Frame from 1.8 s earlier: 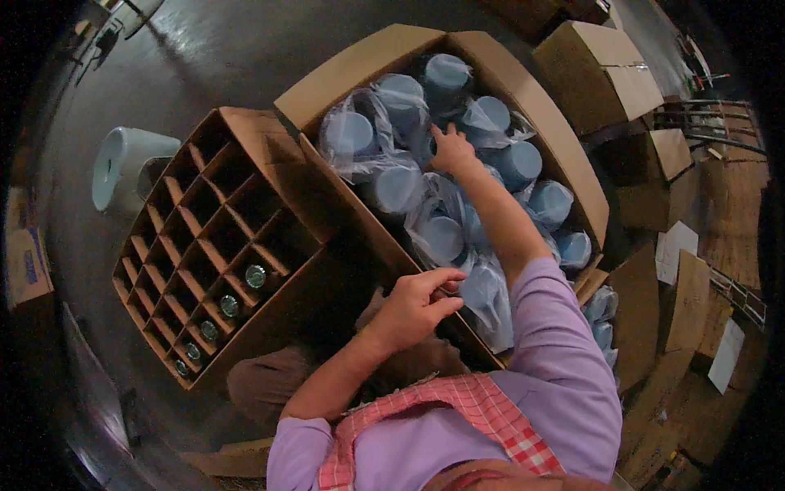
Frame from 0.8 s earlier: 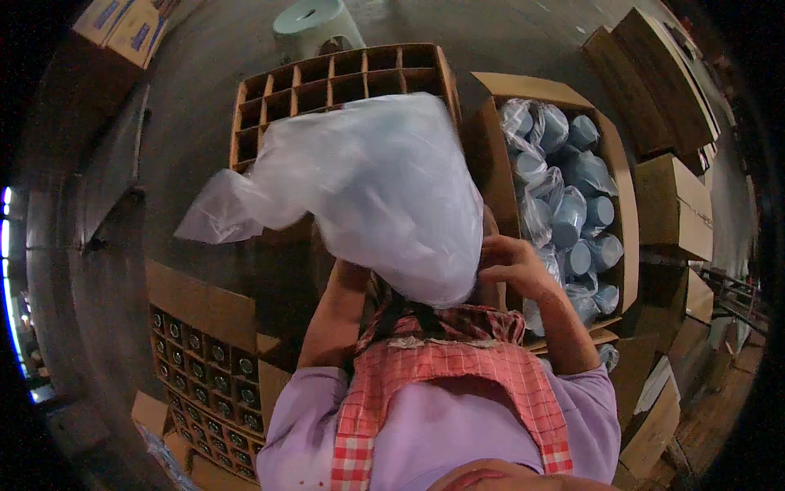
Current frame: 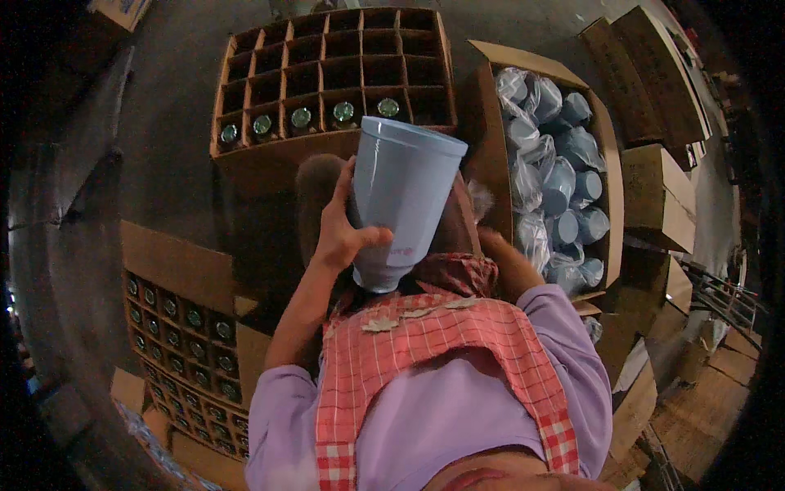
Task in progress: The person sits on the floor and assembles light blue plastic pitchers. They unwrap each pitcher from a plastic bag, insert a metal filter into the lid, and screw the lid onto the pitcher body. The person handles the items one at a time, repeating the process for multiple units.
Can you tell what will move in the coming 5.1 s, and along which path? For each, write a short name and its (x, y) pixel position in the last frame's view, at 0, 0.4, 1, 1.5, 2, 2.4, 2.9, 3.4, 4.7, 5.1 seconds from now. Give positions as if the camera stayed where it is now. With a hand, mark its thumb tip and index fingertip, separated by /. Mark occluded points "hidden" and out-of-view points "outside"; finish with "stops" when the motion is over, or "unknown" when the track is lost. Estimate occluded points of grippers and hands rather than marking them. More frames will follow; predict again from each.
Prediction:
light blue pitcher body: (402, 199) (436, 190) (368, 145) (317, 117) (264, 129) (226, 179) (235, 175) (267, 161) (334, 210) (379, 190)
round blue screw lid with center hole: (415, 133) (468, 137) (438, 107) (379, 78) (302, 69) (307, 92) (311, 106) stops
silvered glass flask liner: (389, 109) (389, 109) (389, 109) (389, 109) (389, 109) (389, 109) (386, 110) (434, 130) (398, 201) (424, 192)
left hand: (392, 238)/(356, 159) (423, 234)/(399, 146) (262, 190)/(281, 168) (231, 187)/(215, 159) (207, 181)/(214, 180) (192, 210)/(202, 208) (193, 217)/(201, 212) (191, 196)/(204, 175) (261, 207)/(279, 199) (302, 205)/(283, 153)
right hand: (465, 222)/(468, 217) (494, 177)/(498, 149) (506, 152)/(467, 123) (428, 42)/(382, 55) (323, 91)/(320, 80) (318, 120)/(313, 115) (386, 124)/(380, 104) (450, 79)/(409, 50) (402, 244)/(400, 181) (457, 194)/(446, 173)

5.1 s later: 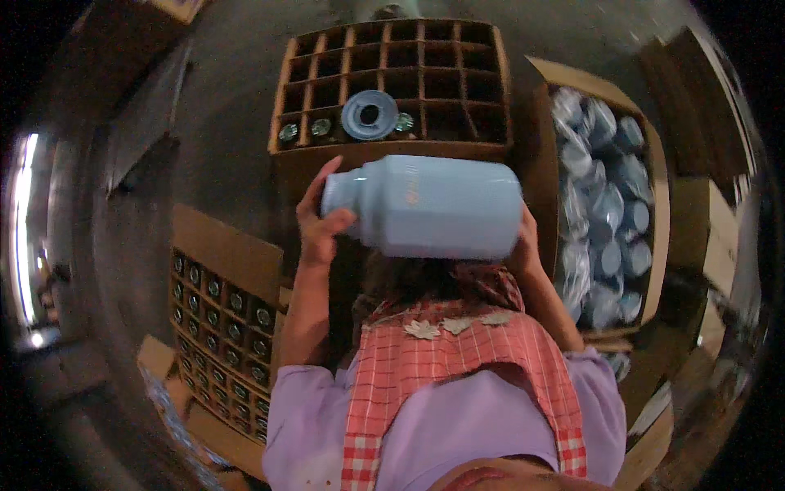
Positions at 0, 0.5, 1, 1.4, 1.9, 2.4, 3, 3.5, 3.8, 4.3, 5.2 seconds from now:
light blue pitcher body: (429, 206) (522, 199) (522, 237) (444, 213) (343, 188) (296, 205) (288, 225) (328, 204) (337, 204) (344, 203) (363, 192)
round blue screw lid with center hole: (369, 115) (369, 115) (369, 115) (369, 115) (369, 115) (385, 120) (372, 115) (343, 127) (367, 138) (386, 152) (426, 129)
silvered glass flask liner: (473, 214) (504, 207) (501, 244) (383, 224) (327, 182) (293, 157) (282, 192) hidden hidden hidden hidden
left hand: (354, 215)/(340, 162) (514, 259)/(454, 97) (497, 298)/(513, 157) (358, 267)/(370, 178) (301, 225)/(305, 214) (288, 234)/(294, 222) (277, 247)/(285, 234) (286, 232)/(296, 217) (293, 232)/(306, 215) (302, 232)/(319, 214) (300, 230)/(284, 215)
right hand: (504, 217)/(496, 194) (543, 205)/(517, 192) (541, 203)/(516, 191) (486, 177)/(475, 169) (402, 119)/(399, 115) (395, 133)/(382, 127) (378, 136)/(375, 119) (390, 161)/(367, 130) (418, 190)/(396, 150) (435, 209)/(419, 165) (463, 132)/(433, 124)

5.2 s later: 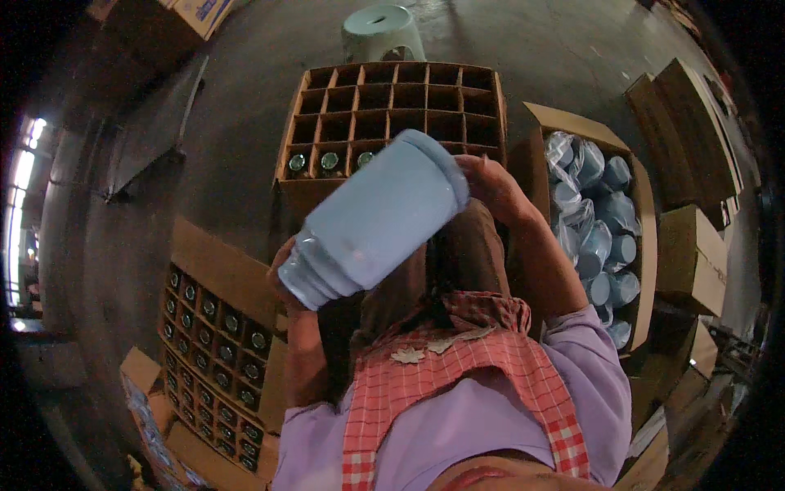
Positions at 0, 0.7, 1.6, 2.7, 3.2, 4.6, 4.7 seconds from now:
light blue pitcher body: (374, 221) (393, 223) (429, 232) (455, 239) (468, 238) (367, 198) (368, 185)
round blue screw lid with center hole: (435, 166) (460, 176) (504, 211) (531, 217) (552, 230) (344, 123) (344, 114)
left hand: (310, 254)/(296, 237) (315, 249)/(321, 236) (344, 241)/(361, 230) (337, 228)/(341, 213) (364, 236)/(369, 222) (318, 206)/(332, 203) (324, 200)/(335, 198)
right hand: (468, 170)/(440, 162) (468, 194)/(459, 178) (496, 220)/(493, 193) (500, 207)/(494, 205) (519, 243)/(523, 220) (513, 215)/(512, 212) (555, 248)/(564, 239)

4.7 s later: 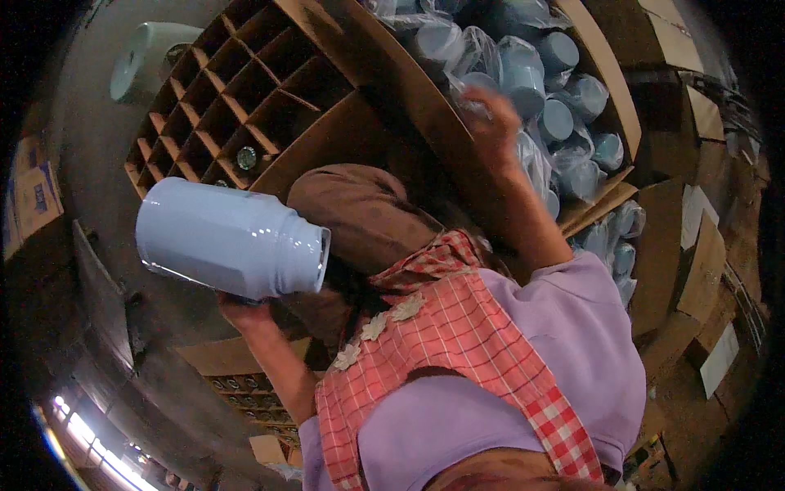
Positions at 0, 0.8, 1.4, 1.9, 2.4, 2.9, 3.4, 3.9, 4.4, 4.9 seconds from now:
light blue pitcher body: (227, 239) (256, 177) (254, 270) (282, 269) (270, 258) (270, 258) (270, 258) (270, 258) (306, 231) (510, 11)
round blue screw lid with center hole: (150, 221) (171, 167) (172, 242) (224, 239) (217, 235) (217, 235) (217, 235) hidden hidden hidden
small light blue cup cap: (521, 77) (378, 202) (351, 299) (379, 307) hidden hidden hidden hidden hidden (547, 7)
clear plastic bag: hidden hidden hidden (388, 129) (264, 105) (280, 90) (264, 108) (283, 219) (327, 265) (554, 15)
left hand: (216, 280)/(224, 261) (241, 222)/(250, 196) (214, 312)/(222, 290) (213, 281)/(223, 263) (224, 120)/(226, 102) (267, 132)/(254, 112) (243, 135)/(238, 132) (312, 320)/(304, 317) (345, 478)/(330, 446) (230, 229)/(229, 200)
right hand: (466, 115)/(469, 98) (393, 239)/(361, 195) (420, 165)/(419, 149) (397, 141)/(391, 131) (290, 122)/(279, 122) (299, 37)/(288, 47) (289, 121)/(286, 105) (422, 277)/(403, 283) (279, 283)/(268, 291) (525, 16)/(528, 12)

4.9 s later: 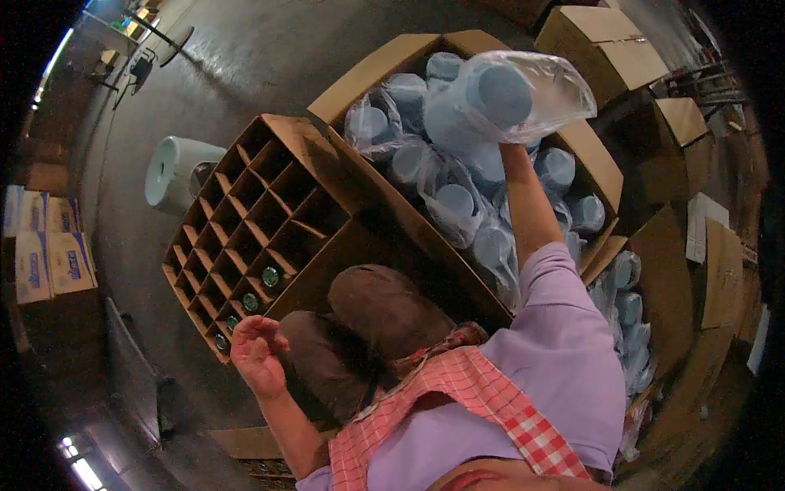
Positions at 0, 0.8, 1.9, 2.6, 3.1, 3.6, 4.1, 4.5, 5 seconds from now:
light blue pitcher body: (472, 110) (449, 136) (449, 136) (449, 136) (449, 136) hidden hidden hidden hidden
light blue pitcher body: (410, 164) (410, 164) (329, 294) (369, 299) (374, 294) (364, 235) (281, 311) (265, 331) (249, 336)
round blue screw lid with center hole: hidden hidden hidden (307, 311) (316, 315) (328, 232) (240, 330) (227, 313) (227, 263)
small light blue cup cap: (502, 95) (450, 128) (450, 128) (450, 128) (450, 128) hidden hidden hidden hidden
small light blue cup cap: (411, 162) (411, 162) (367, 398) (381, 388) (377, 392) (373, 369) (363, 396) stops
clear plastic bag: (509, 101) (451, 116) (451, 116) hidden hidden hidden hidden hidden hidden
clear plastic bag: (410, 167) (410, 167) (315, 328) (411, 114) hidden hidden hidden hidden hidden
left hand: (259, 340)/(257, 318) (280, 324)/(278, 311) (274, 351)/(301, 320) (321, 383)/(295, 337) (332, 381)/(307, 332) (367, 415)/(305, 384) (251, 425)/(248, 398) (244, 422)/(222, 408) (226, 390)/(233, 377)
right hand: (485, 111)/(488, 106) (432, 164)/(423, 158) (445, 405)/(414, 396) (424, 169)/(417, 153) (339, 327)/(322, 288) (328, 239)/(329, 216) (264, 304)/(244, 288) (231, 301)/(227, 297) (256, 262)/(253, 251)

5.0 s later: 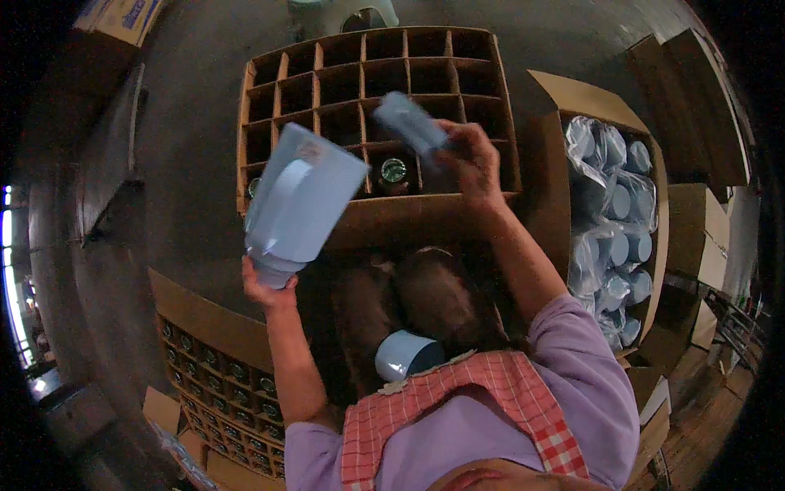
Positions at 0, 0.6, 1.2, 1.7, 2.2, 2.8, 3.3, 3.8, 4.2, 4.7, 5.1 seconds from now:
light blue pitcher body: (300, 206) (281, 234) (310, 270) (364, 330) (368, 323) (378, 325) (505, 327) (519, 357) (513, 376) (402, 310) (395, 301)
round blue screw lid with center hole: (411, 125) (476, 131) stops
silvered glass flask liner: (392, 172) (389, 174) (485, 421) (453, 336) (435, 380) (469, 310) (476, 369) (493, 402) (492, 428) hidden hidden
left hand: (241, 254)/(255, 241) (230, 296)/(239, 279) (225, 333)/(236, 299) (284, 335)/(306, 311) (280, 311)/(297, 300) (289, 348)/(294, 296) (508, 457)/(418, 478) (509, 479)/outside (485, 462)/(533, 473) (293, 347)/(288, 290) (319, 333)/(310, 290)
right hand: (439, 154)/(448, 141) (400, 179)/(386, 158) (482, 309)/(408, 247) (438, 251)/(437, 239) (447, 372)/(437, 350) (460, 311)/(457, 278) (532, 264)/(492, 250) (538, 268)/(504, 258) (514, 267)/(485, 262) (485, 271)/(459, 270) (457, 260)/(447, 256)

